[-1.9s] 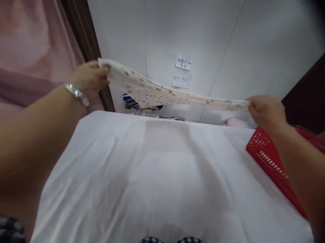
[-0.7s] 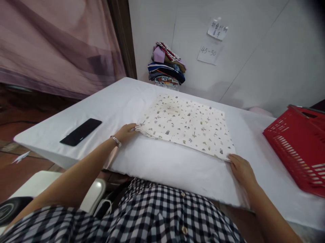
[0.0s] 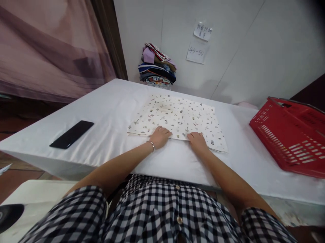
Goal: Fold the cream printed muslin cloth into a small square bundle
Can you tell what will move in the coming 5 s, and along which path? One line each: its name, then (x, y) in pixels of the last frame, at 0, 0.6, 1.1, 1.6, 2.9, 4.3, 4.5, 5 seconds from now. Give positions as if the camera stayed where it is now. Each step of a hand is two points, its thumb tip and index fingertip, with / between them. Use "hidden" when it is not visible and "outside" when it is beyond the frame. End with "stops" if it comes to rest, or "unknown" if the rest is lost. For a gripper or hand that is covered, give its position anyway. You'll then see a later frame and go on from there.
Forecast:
left hand: (167, 137)/(171, 136) (165, 138)/(170, 139) (172, 140)/(170, 141) (171, 138)/(171, 139) (171, 138)/(171, 139) (173, 139)/(173, 140) (173, 141)/(174, 140) (175, 142)/(174, 144)
right hand: (192, 141)/(187, 138) (190, 143)/(186, 144) (183, 145)/(181, 143) (185, 142)/(182, 143) stops

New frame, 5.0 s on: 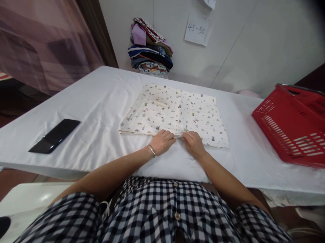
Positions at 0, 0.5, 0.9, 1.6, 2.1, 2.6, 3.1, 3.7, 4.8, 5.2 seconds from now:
cream printed muslin cloth: (177, 113) (177, 113) (177, 113) (179, 114) (179, 114) (180, 114) (178, 114) (171, 112) (164, 111) (164, 111)
left hand: (173, 139)/(173, 141) (175, 139)/(173, 141) (176, 138)/(175, 139) (159, 132)/(162, 132) (135, 126)/(140, 126) (133, 134)/(143, 126) (163, 138)/(165, 136) (178, 137)/(178, 139) stops
right hand: (184, 138)/(181, 137) (183, 138)/(180, 137) (182, 141)/(180, 139) (183, 140)/(180, 137) (183, 141)/(178, 139) (181, 141)/(176, 140) (182, 141)/(177, 140) (186, 141)/(183, 138) (227, 140)/(232, 144) (224, 141)/(230, 146)

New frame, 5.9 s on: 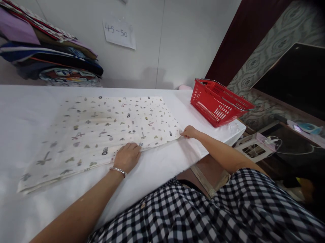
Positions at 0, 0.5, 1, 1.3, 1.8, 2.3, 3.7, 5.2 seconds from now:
cream printed muslin cloth: (109, 129) (109, 129) (109, 129) (110, 129) (109, 129) (109, 129) (123, 112) (127, 52)
left hand: (140, 151)/(140, 151) (140, 151)/(139, 151) (140, 151)/(141, 151) (140, 151)/(140, 151) (140, 151)/(140, 151) (139, 151)/(141, 152) (101, 131)/(110, 122) (59, 6)/(76, 12)

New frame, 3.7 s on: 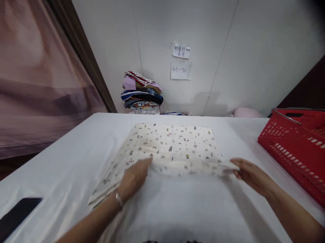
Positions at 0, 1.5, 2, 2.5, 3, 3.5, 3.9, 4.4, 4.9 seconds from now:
cream printed muslin cloth: (167, 150) (182, 97) (172, 146) (175, 153) (178, 155) (176, 158) stops
left hand: (144, 166)/(153, 158) (139, 78)/(149, 76) (160, 176)/(168, 175) (162, 185)/(168, 183) (162, 184)/(169, 169) (127, 173)/(135, 162) (97, 187)/(105, 180) (109, 183)/(112, 182) (110, 185)/(115, 182)
right hand: (233, 161)/(231, 159) (269, 81)/(271, 77) (243, 181)/(241, 176) (233, 188)/(233, 185) (167, 181)/(164, 175) (168, 183)/(164, 179) (166, 188)/(162, 186) (167, 188)/(162, 184) (165, 187)/(162, 182)

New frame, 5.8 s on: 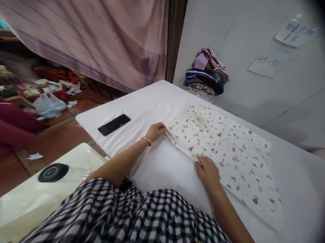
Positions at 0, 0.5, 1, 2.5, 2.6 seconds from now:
cream printed muslin cloth: (224, 148) (224, 148) (224, 148) (216, 150) (213, 149)
left hand: (165, 130)/(165, 130) (164, 133)/(163, 132) (165, 133)/(164, 131) (155, 139)/(156, 134) (155, 139)/(156, 135)
right hand: (199, 163)/(196, 158) (198, 163)/(196, 158) (198, 163)/(196, 159) (179, 151)/(175, 148) (167, 139)/(163, 136)

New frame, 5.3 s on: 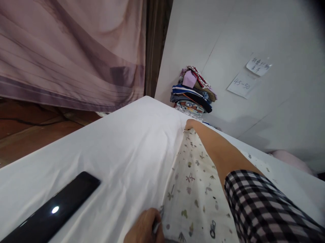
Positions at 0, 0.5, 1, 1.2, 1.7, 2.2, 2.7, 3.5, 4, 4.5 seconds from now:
cream printed muslin cloth: (216, 186) (222, 183) (232, 180) (234, 183) (235, 186) (236, 191) (244, 204) (243, 197) (235, 191) (229, 187)

